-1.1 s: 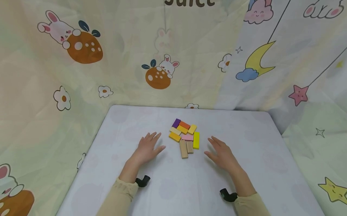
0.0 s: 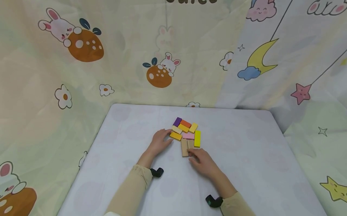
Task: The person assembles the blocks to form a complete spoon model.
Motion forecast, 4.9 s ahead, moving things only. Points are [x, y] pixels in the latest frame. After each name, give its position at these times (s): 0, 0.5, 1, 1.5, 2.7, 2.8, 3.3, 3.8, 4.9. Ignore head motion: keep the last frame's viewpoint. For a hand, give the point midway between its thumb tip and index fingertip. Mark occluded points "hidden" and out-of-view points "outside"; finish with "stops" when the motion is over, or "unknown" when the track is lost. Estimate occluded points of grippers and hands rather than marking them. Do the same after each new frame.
orange-yellow block: [176, 136] [175, 136] [173, 137] [170, 140] stops
long wooden block: [184, 148] [184, 148] [184, 148] [184, 148] [183, 149] [183, 149] [181, 150] [172, 152] [170, 152]
left hand: [173, 135] [173, 136] [170, 138] [168, 141] stops
right hand: [189, 156] [190, 152] [189, 152] [186, 154] [184, 151] [184, 151] [181, 152] [172, 154] [171, 154]

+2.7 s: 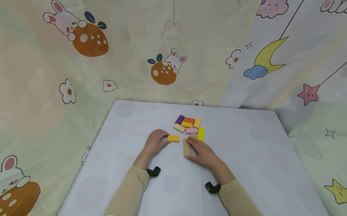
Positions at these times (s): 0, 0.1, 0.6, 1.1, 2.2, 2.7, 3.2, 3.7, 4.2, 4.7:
long wooden block: [187, 148] [187, 148] [184, 148] [175, 151] stops
left hand: [171, 139] [171, 139] [171, 139] [171, 138] [171, 138] [170, 139] [170, 138] [172, 142] [174, 145] [174, 145]
right hand: [187, 149] [187, 149] [184, 150] [175, 153] [174, 152] [174, 152] [173, 152] [173, 152] [175, 152] [193, 146]

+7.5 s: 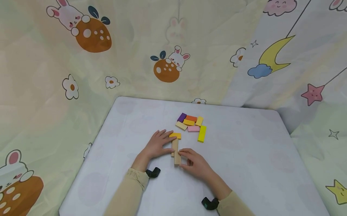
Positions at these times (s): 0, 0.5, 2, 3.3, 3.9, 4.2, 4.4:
long bright yellow block: [202, 134] [202, 134] [202, 134] [211, 127] stops
right hand: [179, 160] [176, 165] [175, 166] [211, 136] [199, 133] stops

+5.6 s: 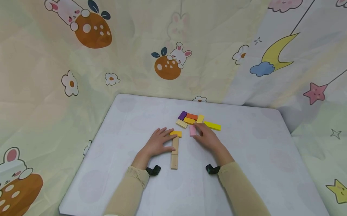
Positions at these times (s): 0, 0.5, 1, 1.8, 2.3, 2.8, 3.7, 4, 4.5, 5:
pink block: [192, 130] [193, 131] [188, 141] [175, 173] [174, 177] stops
right hand: [194, 130] [193, 131] [189, 142] [175, 175] [175, 179] [173, 180] [176, 176] [188, 158] [214, 132] [219, 127]

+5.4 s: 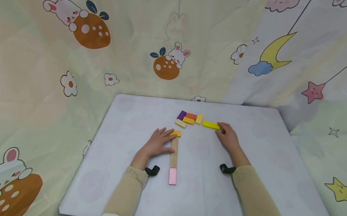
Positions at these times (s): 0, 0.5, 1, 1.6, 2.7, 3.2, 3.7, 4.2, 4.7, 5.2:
long bright yellow block: [211, 125] [211, 125] [211, 125] [210, 125] [177, 127] [178, 123] [176, 127] stops
right hand: [219, 127] [219, 127] [218, 128] [217, 127] [183, 128] [183, 124] [181, 128] stops

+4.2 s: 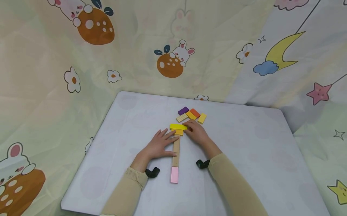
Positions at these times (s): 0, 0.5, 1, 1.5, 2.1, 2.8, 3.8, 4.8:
small pale wooden block: [182, 118] [182, 118] [182, 118] [181, 117] [180, 116] [178, 117] [171, 118] [172, 118]
right hand: [184, 127] [184, 127] [184, 127] [187, 120] [183, 117] [181, 117] [174, 119] [174, 118]

